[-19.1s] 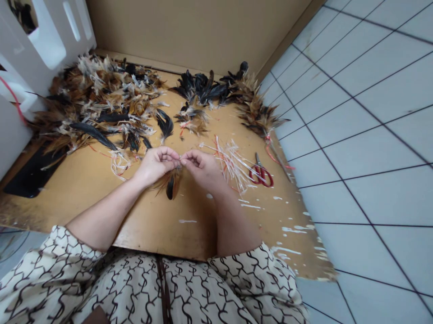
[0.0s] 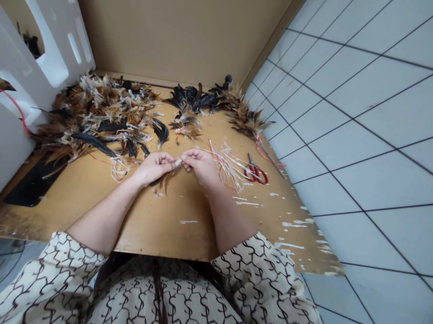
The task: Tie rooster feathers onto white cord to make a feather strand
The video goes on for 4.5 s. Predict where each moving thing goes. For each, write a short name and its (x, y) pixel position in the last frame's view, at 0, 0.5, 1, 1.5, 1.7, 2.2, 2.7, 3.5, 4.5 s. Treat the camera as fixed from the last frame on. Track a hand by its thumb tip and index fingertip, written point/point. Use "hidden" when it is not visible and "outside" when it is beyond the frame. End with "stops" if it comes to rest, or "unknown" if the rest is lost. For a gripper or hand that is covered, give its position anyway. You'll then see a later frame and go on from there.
small brown and black feather tuft: (164, 175) (181, 134) (177, 133) (184, 118) (181, 119) (183, 123) stops
curved black feather bunch: (160, 131) (160, 131) (160, 131) (160, 131) (160, 131) (160, 129) (166, 123) (177, 144) (179, 144)
short black feather: hidden hidden hidden hidden hidden hidden (158, 132) (158, 132) (173, 115)
left hand: (180, 168)/(175, 165) (160, 150)/(156, 148) (161, 155)/(162, 152) (163, 155)/(166, 154) (163, 155)/(166, 154) (148, 144)/(147, 140) (155, 150)/(155, 147) (167, 157)/(171, 159) (164, 120)/(166, 119)
right hand: (180, 156)/(183, 157) (193, 148)/(197, 149) (187, 141)/(184, 140) (193, 122)/(191, 123) (186, 127)/(186, 124) (155, 142)/(161, 144) (171, 147)/(169, 151) (171, 163)/(175, 160) (173, 161)/(178, 161)

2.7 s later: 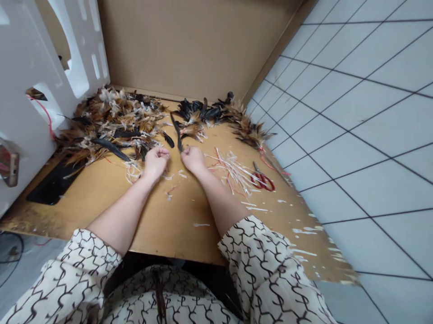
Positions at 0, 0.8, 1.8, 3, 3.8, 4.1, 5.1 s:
curved black feather bunch: (177, 132) (189, 151) (190, 152) (186, 151) (190, 149) (191, 150) (193, 144)
short black feather: (168, 140) (168, 140) (185, 124) (184, 141) (189, 144) (189, 144) hidden
broad black feather: (127, 132) (127, 132) (127, 132) (127, 132) (134, 136) (137, 138) (173, 153)
left hand: (169, 156)/(168, 153) (179, 163)/(184, 165) (176, 129)/(179, 128) (180, 150)/(179, 142) (138, 131)/(142, 127) (131, 141)/(136, 138) (168, 145)/(171, 148)
right hand: (182, 154)/(179, 158) (183, 169)/(187, 166) (185, 167)/(190, 166) (180, 165)/(183, 167) (180, 163)/(186, 167) (180, 164)/(185, 166) (183, 159)/(182, 163)

